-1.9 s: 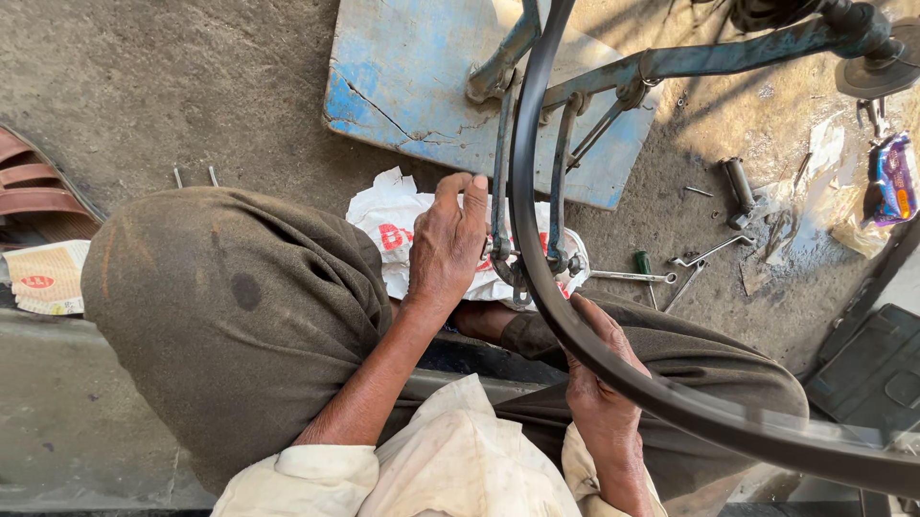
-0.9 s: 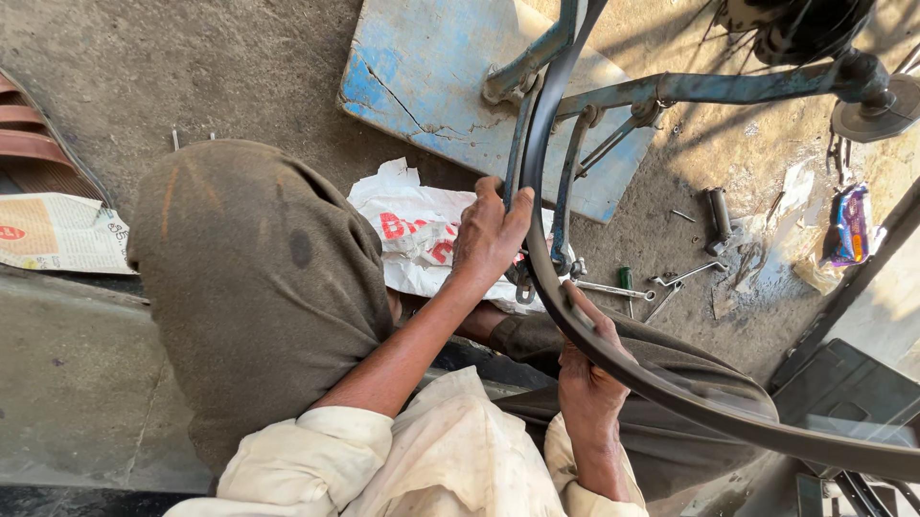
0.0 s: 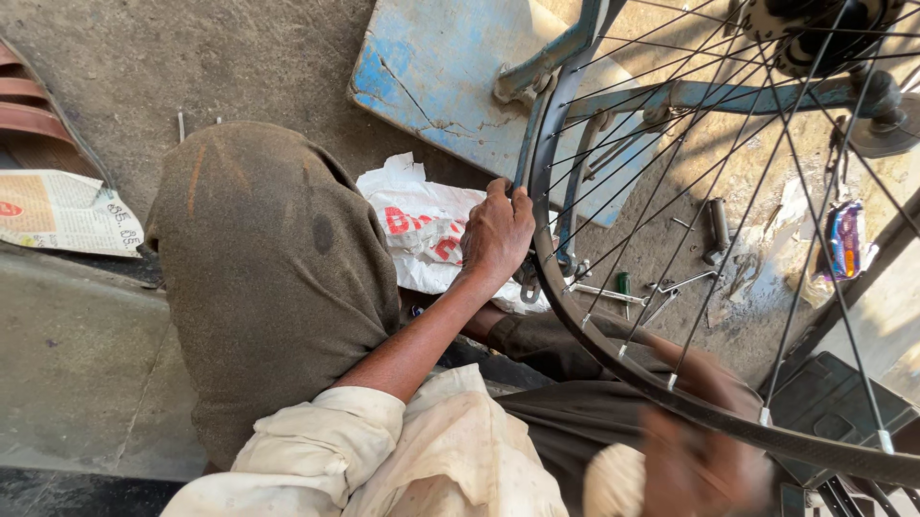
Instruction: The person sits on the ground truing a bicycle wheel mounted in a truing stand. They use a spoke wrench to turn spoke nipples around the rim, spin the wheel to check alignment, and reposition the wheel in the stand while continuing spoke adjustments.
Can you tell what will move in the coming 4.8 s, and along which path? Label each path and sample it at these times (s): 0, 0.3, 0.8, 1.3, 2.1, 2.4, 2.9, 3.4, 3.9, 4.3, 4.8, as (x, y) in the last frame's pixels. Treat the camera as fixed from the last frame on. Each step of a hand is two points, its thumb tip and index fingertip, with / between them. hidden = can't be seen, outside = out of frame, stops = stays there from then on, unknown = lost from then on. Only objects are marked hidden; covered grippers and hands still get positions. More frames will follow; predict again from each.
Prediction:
round metal spoke wrench: hidden hidden hidden hidden (633, 398) (649, 407) (711, 439) (749, 463) (771, 469) hidden hidden
right hand: (662, 373)/(702, 349) (770, 411)/(794, 394) (521, 341)/(519, 317) (549, 335)/(556, 313) (588, 353)/(635, 321) (604, 360)/(661, 330) (676, 385)/(742, 359) (714, 401)/(792, 379) (753, 406)/(814, 385) (777, 418)/(831, 398) (787, 441)/(837, 410)

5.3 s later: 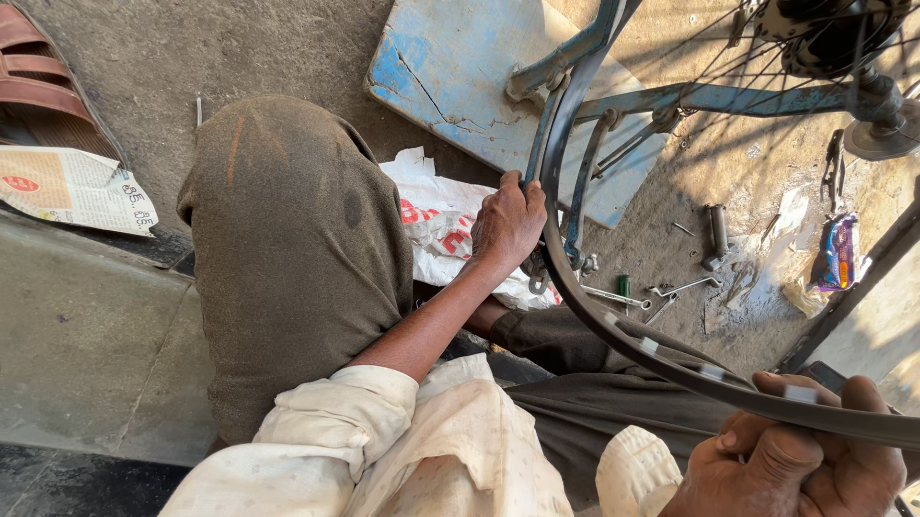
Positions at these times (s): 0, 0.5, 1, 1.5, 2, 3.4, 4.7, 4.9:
right hand: (794, 440)/(842, 401) (810, 437)/(856, 396) (733, 381)/(747, 378) (890, 410)/(876, 403) (883, 445)/(809, 429) (661, 363)/(672, 351) (586, 320)/(596, 301) (557, 293)/(572, 271)

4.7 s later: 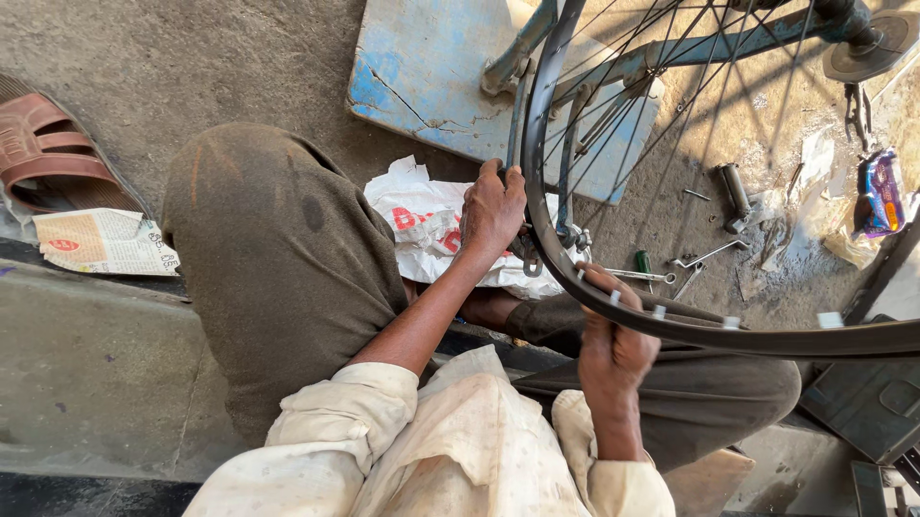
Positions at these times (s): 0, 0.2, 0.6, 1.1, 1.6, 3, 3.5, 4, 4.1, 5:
right hand: (588, 296)/(595, 275) (559, 274)/(570, 251) (649, 324)/(660, 301) (885, 379)/(842, 376) (730, 336)/(737, 324) (581, 296)/(606, 268) stops

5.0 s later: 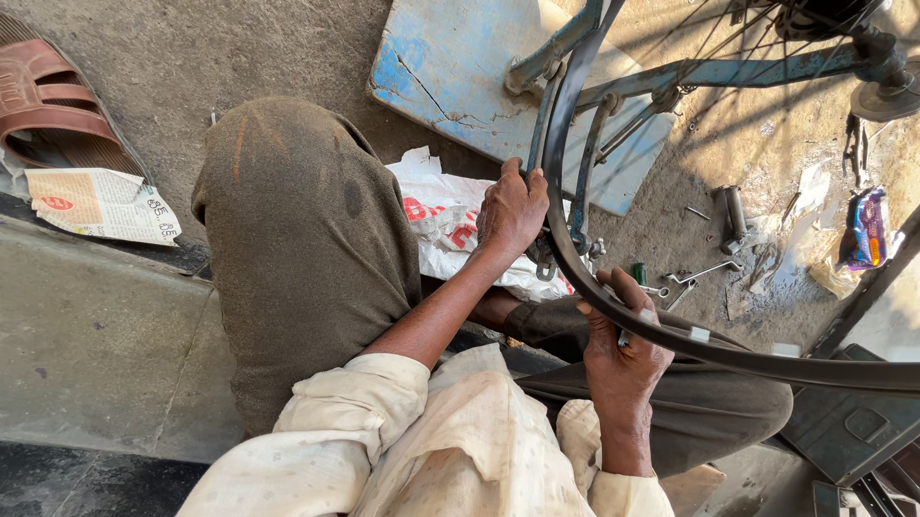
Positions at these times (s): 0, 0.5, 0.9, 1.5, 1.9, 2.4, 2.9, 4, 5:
round metal spoke wrench: (622, 337) (622, 338) (622, 338) (621, 340) (622, 339) (645, 358) (671, 380) hidden (625, 203)
right hand: (587, 301)/(614, 272) (583, 299)/(613, 272) (583, 300)/(612, 273) (582, 300)/(613, 273) (582, 301)/(613, 274) (591, 297)/(604, 279) (627, 332)/(666, 310) (604, 315)/(620, 292) (645, 210)/(642, 196)

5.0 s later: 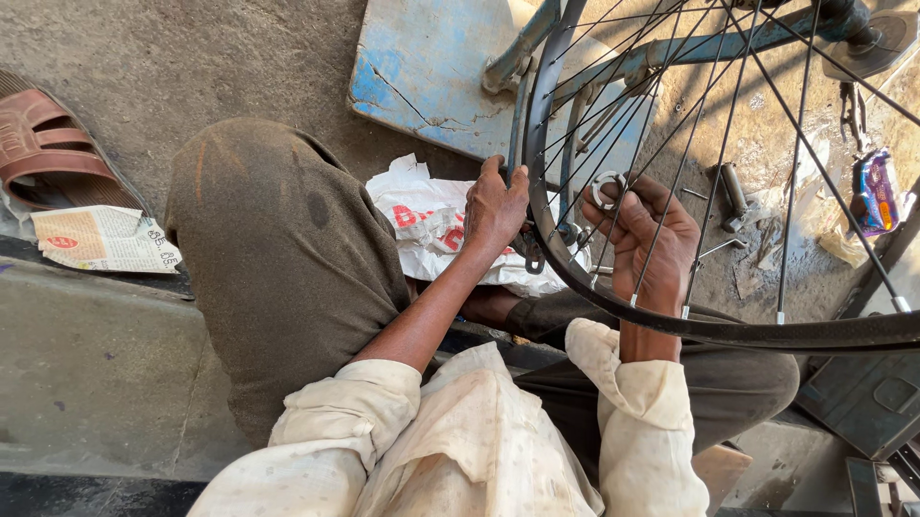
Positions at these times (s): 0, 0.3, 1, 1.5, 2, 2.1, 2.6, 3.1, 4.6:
black spoked bicycle wheel: (726, 129) (724, 134) (724, 134) (725, 131) (723, 126) (722, 128) (723, 128) (725, 124) (806, 20)
round metal spoke wrench: (609, 190) (605, 183) (567, 172) (560, 201) (561, 195) (561, 195) (559, 197) (556, 193) (565, 235)
left hand: (523, 169)/(495, 161) (524, 169)/(494, 161) (531, 182)/(499, 159) (532, 193)/(509, 163) (532, 196)/(509, 167) (532, 194)/(511, 167) (533, 194)/(510, 167) (533, 192)/(513, 167) (639, 123)/(617, 85)
right hand: (630, 195)/(627, 181) (625, 188)/(627, 170) (569, 188)/(599, 153) (562, 195)/(563, 179) (564, 189)/(566, 181) (568, 191)/(567, 178) (559, 200)/(569, 181) (556, 200)/(574, 169) (577, 239)/(569, 195)

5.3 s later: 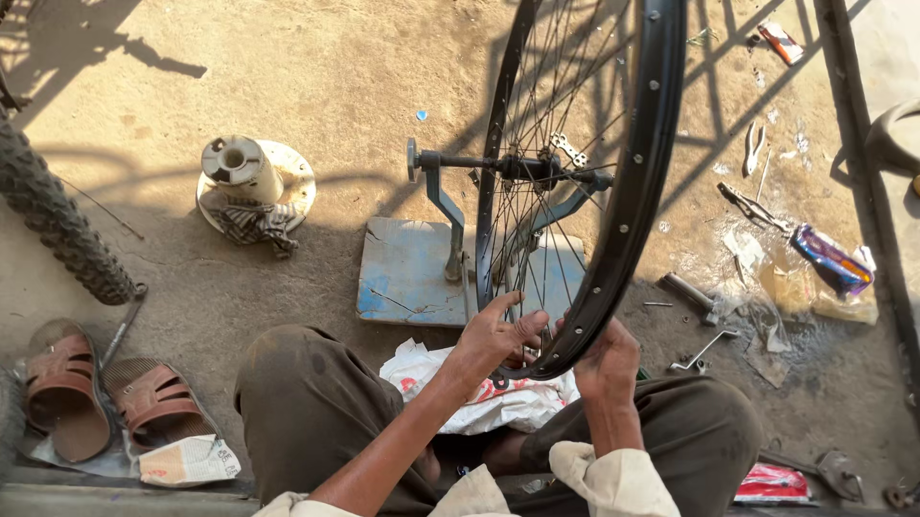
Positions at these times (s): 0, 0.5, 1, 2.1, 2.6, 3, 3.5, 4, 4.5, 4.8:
black spoked bicycle wheel: (568, 169) (480, 165) (462, 146) (453, 149) (452, 150) (447, 148) (466, 152) (453, 153) (467, 155) (461, 153)
round metal spoke wrench: hidden hidden (497, 347) (486, 352) (500, 355) (485, 354) (449, 358) (458, 349) stops
left hand: (537, 315)/(519, 298) (480, 301)/(471, 292) (490, 292)/(472, 281) (462, 267)/(455, 272) (501, 298)/(486, 292) (490, 304)/(473, 292) (472, 320)/(458, 294) (453, 270)/(450, 276) (478, 318)/(469, 284) (454, 274)/(448, 276)
right hand: (598, 310)/(586, 306) (502, 299)/(493, 292) (487, 326)/(487, 294) (487, 332)/(492, 289) (485, 328)/(492, 278) (478, 328)/(489, 280) (506, 319)/(497, 290) (493, 312)/(502, 284) (497, 336)/(495, 293) (500, 319)/(498, 289)

